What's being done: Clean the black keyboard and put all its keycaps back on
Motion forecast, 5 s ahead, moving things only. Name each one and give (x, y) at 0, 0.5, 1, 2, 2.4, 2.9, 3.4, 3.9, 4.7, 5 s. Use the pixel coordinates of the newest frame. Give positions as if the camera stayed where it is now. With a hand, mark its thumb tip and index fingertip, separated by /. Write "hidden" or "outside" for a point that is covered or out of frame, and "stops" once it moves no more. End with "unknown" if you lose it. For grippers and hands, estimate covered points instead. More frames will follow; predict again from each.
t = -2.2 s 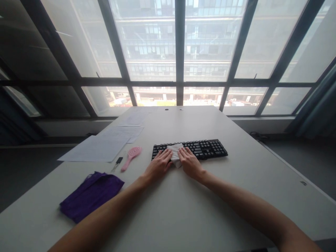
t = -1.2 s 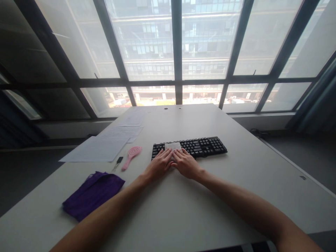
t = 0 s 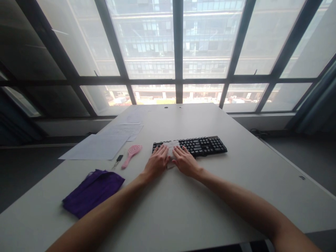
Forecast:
white cleaning wipe: (171, 150) (167, 149) (164, 146) (168, 145) (174, 148) (167, 146) stops
left hand: (169, 156)/(170, 149) (164, 154)/(166, 147) (158, 155)/(163, 146) (159, 154)/(163, 147) (159, 155)/(164, 148) (157, 152)/(161, 145) (157, 152)/(162, 146) (156, 150)/(162, 146) (164, 155)/(169, 146) (166, 156)/(172, 148)
right hand: (173, 161)/(172, 151) (167, 154)/(167, 147) (163, 151)/(160, 144) (163, 150)/(163, 142) (172, 149)/(173, 141) (160, 152)/(160, 144) (167, 149)/(170, 141) (159, 158)/(158, 148) (166, 153)/(165, 144) (169, 152)/(169, 143)

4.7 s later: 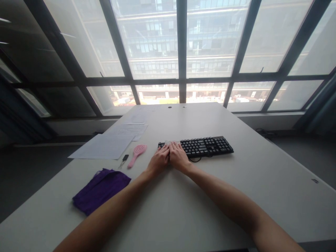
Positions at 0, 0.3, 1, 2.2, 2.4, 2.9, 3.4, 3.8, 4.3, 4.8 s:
right hand: (171, 152)/(169, 144) (173, 151)/(174, 143) (171, 153)/(171, 144) (172, 152)/(170, 144) (172, 152)/(170, 145) (172, 152)/(170, 144) (172, 152)/(172, 145) (173, 154)/(172, 146) (176, 157)/(172, 148) (180, 154)/(178, 146)

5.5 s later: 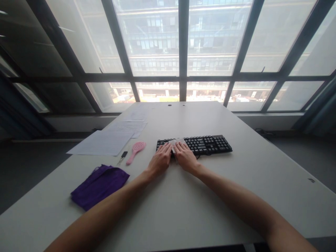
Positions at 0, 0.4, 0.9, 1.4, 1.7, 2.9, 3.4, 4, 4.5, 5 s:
white cleaning wipe: (177, 144) (182, 145) (178, 144) (182, 145) (180, 146) (189, 144) (180, 143) (183, 144) (177, 147) (193, 145)
right hand: (176, 154)/(173, 146) (180, 152)/(179, 144) (175, 154)/(171, 146) (180, 152)/(175, 145) (176, 156)/(169, 148) (182, 145)/(178, 140) (175, 145)/(170, 140) (177, 144)/(174, 143) (172, 155)/(166, 147) (189, 151)/(184, 144)

